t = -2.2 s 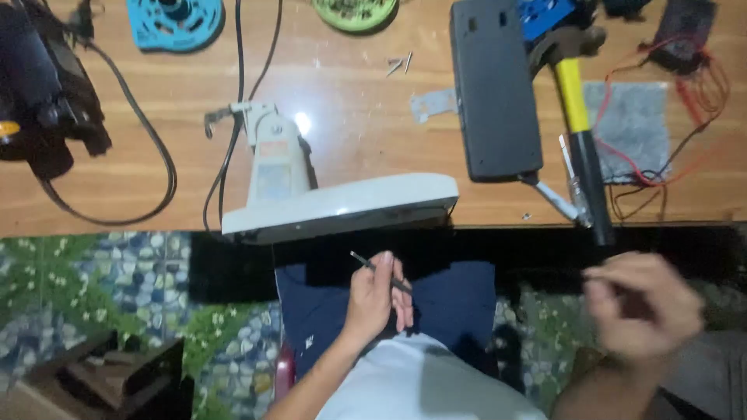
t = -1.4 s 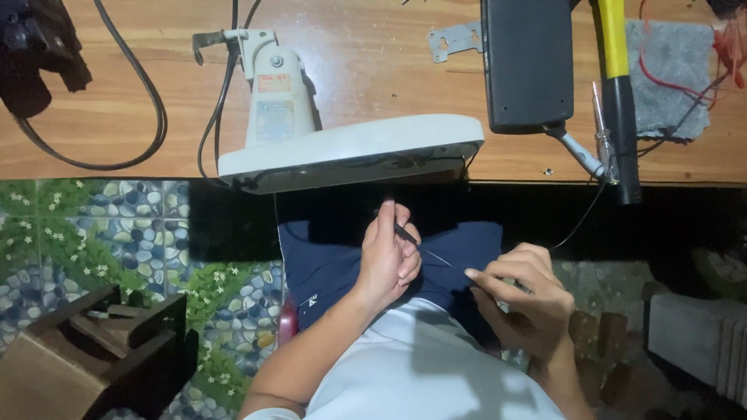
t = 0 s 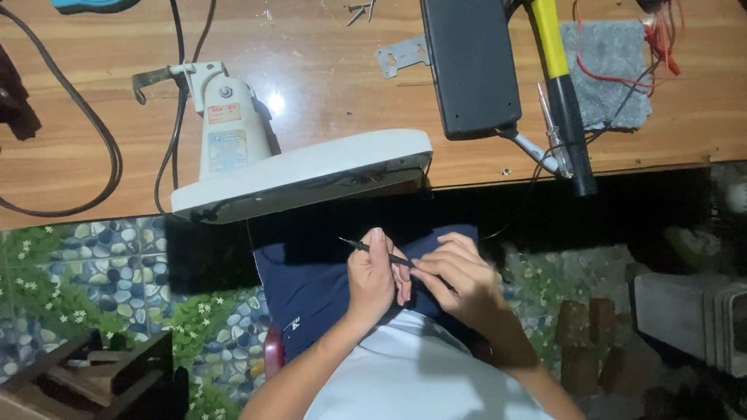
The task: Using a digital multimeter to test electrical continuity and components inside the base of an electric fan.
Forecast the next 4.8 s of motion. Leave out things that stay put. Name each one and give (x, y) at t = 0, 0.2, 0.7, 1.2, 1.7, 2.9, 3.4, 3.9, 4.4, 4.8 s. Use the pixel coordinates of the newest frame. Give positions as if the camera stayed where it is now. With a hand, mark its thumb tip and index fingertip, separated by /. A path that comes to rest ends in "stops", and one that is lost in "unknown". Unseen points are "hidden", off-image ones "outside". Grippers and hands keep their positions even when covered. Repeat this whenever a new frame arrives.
black test probe with lead: (378, 252) (378, 252) (371, 248) (364, 254) (362, 252) (357, 250) (361, 252) (367, 254) (369, 256) (363, 258)
red test probe with lead: (656, 41) (656, 41) (656, 41) (661, 39) (678, 60) hidden hidden hidden (733, 267) (693, 90)
black digital multimeter: outside outside outside outside outside hidden hidden hidden (659, 3) (659, 3)
left hand: (375, 231)/(397, 262) (378, 230)/(400, 272) (370, 228)/(391, 262) (362, 232)/(379, 265) (359, 229)/(377, 263) (356, 229)/(374, 266) (360, 232)/(378, 271) (367, 232)/(384, 273) (370, 234)/(385, 272) (362, 237)/(381, 277)
right hand: (413, 272)/(413, 268) (410, 269)/(408, 264) (517, 225)/(516, 214) (667, 67)/(678, 50) (685, 69)/(687, 63) unknown

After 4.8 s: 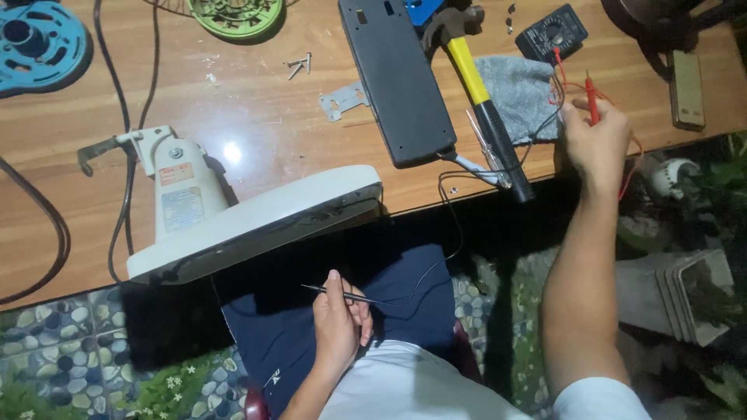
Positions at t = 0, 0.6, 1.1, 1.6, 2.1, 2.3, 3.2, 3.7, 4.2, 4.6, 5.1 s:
black test probe with lead: (337, 293) (331, 293) (333, 296) (328, 299) (326, 299) (326, 297) (343, 305) (333, 309) (336, 300) stops
red test probe with lead: (592, 102) (633, 57) (617, 16) (598, 65) (627, 114) (630, 164) (609, 60) (581, 44) (531, 49) (432, 92) (572, 202)
black digital multimeter: (552, 35) (565, 49) (563, 42) (563, 45) (558, 48) (558, 48) (570, 63) (566, 47) (513, 60) (411, 111) (409, 111)
left hand: (333, 272)/(358, 309) (327, 271)/(350, 306) (327, 276)/(353, 312) (324, 277)/(351, 314) (321, 278)/(347, 312) (321, 276)/(344, 306) (339, 283)/(363, 318) (327, 286)/(356, 322) (331, 278)/(358, 311) stops
right hand: (568, 106)/(573, 104) (623, 74)/(611, 82) (606, 33)/(593, 39) (592, 67)/(589, 93) (620, 122)/(609, 136) (617, 171)/(604, 177) (565, 45)/(600, 79) (537, 46)/(588, 56) (480, 99)/(534, 73) (401, 137)/(439, 103) (557, 202)/(559, 197)

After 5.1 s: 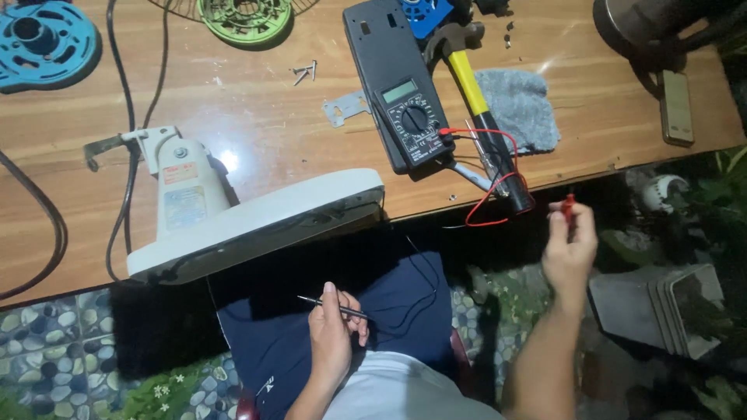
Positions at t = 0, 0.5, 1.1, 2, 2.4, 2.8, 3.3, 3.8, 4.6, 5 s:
black test probe with lead: (334, 307) (347, 307) (351, 296) (384, 269) (392, 266) (395, 265) (405, 273) (401, 271) (408, 285) (416, 278)
red test probe with lead: (568, 211) (521, 225) (562, 225) (417, 291) (419, 285) (436, 271) (432, 121) (398, 104) (392, 101) (392, 112)
black digital multimeter: (414, 120) (414, 120) (414, 120) (414, 120) (414, 120) (414, 120) (414, 120) (404, 118) (399, 118) (403, 125)
left hand: (329, 283)/(350, 319) (342, 283)/(363, 322) (348, 273)/(374, 310) (393, 249)/(414, 267) (416, 251)/(431, 273) (405, 249)/(414, 274) (413, 255)/(420, 281) (408, 254)/(415, 278) (415, 265)/(423, 292) (426, 258)/(431, 286)
right hand: (553, 211)/(555, 206) (499, 217)/(492, 220) (549, 227)/(537, 225) (416, 295)/(405, 270) (414, 292)/(403, 282) (432, 275)/(418, 263) (419, 128)/(435, 134) (400, 109)/(419, 118) (397, 108)/(408, 114) (410, 108)/(415, 117)

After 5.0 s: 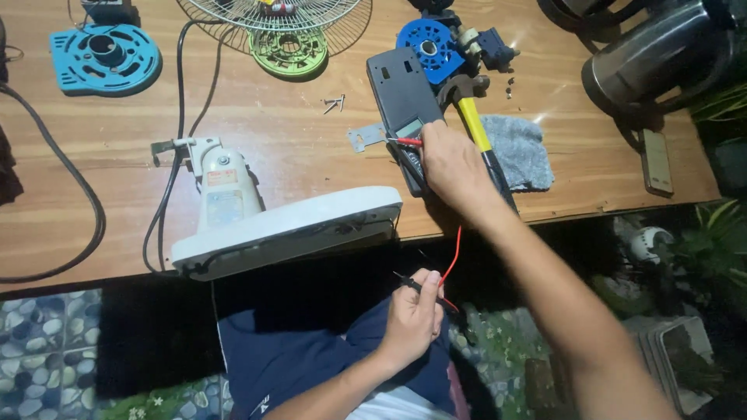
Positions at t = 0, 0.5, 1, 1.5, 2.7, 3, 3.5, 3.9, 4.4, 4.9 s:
black test probe with lead: (425, 292) (436, 279) (423, 275) (423, 264) (406, 257) (410, 253) (408, 253) (404, 250) (406, 262) (408, 277)
red test probe with lead: (410, 142) (407, 140) (331, 147) (319, 156) (353, 145) (353, 150) (342, 158) (432, 104) (441, 262) (426, 277)
black digital multimeter: (418, 155) (420, 146) (336, 147) (331, 144) (330, 146) (334, 145) (338, 145) (350, 159) stops
left hand: (435, 273)/(438, 301) (441, 259)/(445, 285) (430, 255)/(435, 279) (430, 245)/(436, 269) (412, 240)/(421, 269) (415, 233)/(425, 264) (412, 232)/(421, 263) (409, 233)/(419, 263) (422, 249)/(431, 264) (417, 267)/(420, 266)
right hand: (426, 141)/(430, 148) (423, 144)/(426, 141) (350, 141)/(351, 136) (339, 142)/(334, 135) (343, 139)/(325, 138) (346, 143)/(334, 140) (348, 145)/(338, 136) (424, 121)/(412, 127) (439, 273)/(434, 273) (423, 280)/(421, 275)

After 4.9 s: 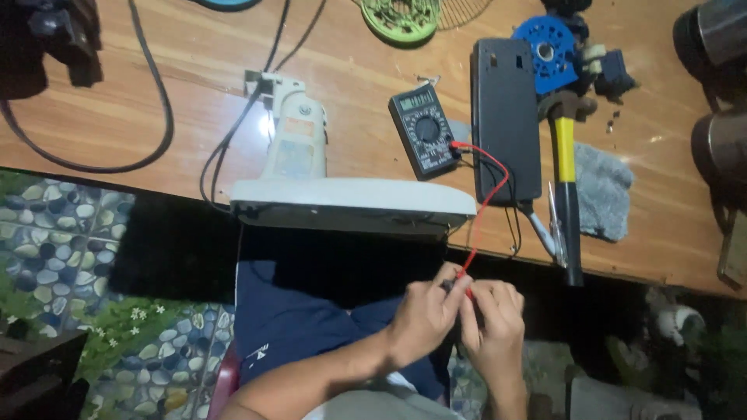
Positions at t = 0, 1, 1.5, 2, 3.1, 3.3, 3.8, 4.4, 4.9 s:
black test probe with lead: (449, 287) (431, 302) (411, 293) (399, 299) (379, 287) (375, 286) (372, 289) stops
red test probe with lead: (469, 294) (459, 327) (430, 315) (418, 321) (387, 304) stops
left hand: (464, 282)/(465, 280) (448, 295)/(460, 313) (425, 283)/(429, 306) (415, 288)/(421, 305) (394, 283)/(397, 293) (391, 280)/(404, 289) (385, 283)/(392, 291) stops
right hand: (465, 296)/(464, 290) (566, 268)/(554, 251) (589, 262)/(585, 250) (617, 282)/(619, 273) (424, 323)/(420, 318) (448, 326)/(445, 326) (411, 355)/(408, 360) (404, 377)/(397, 366) (401, 362)/(396, 358)

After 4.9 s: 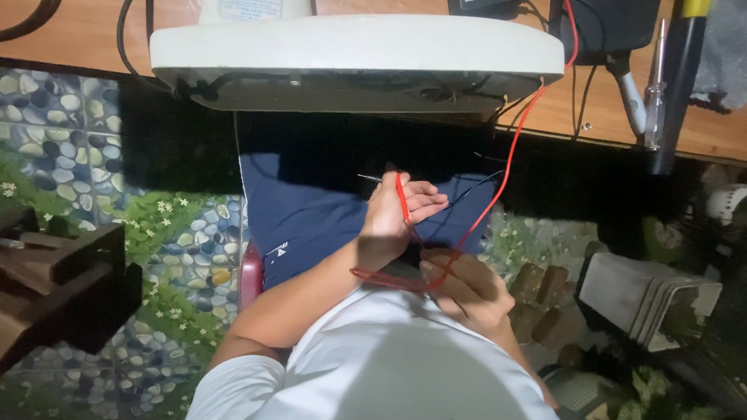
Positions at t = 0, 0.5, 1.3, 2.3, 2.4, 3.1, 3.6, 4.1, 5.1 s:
black test probe with lead: (386, 182) (386, 181) (390, 183) (377, 182) (377, 182) (376, 181) (380, 181) (399, 184) (405, 201)
red test probe with lead: (402, 198) (402, 198) (409, 200) (398, 200) (396, 201) (399, 199) (398, 193) (434, 181) (427, 186)
left hand: (404, 173)/(417, 179) (404, 174)/(412, 180) (403, 171)/(425, 194) (389, 168)/(403, 186) (385, 169)/(399, 185) (393, 169)/(411, 189) (396, 168)/(416, 192) (397, 170)/(423, 201) (420, 214)/(390, 197)
right hand: (424, 273)/(418, 267) (422, 268)/(416, 261) (421, 228)/(437, 206) (431, 222)/(431, 220) (448, 220)/(447, 218) (414, 224)/(417, 234) (405, 218)/(411, 224) (442, 193)/(447, 196) (438, 218)/(447, 217)

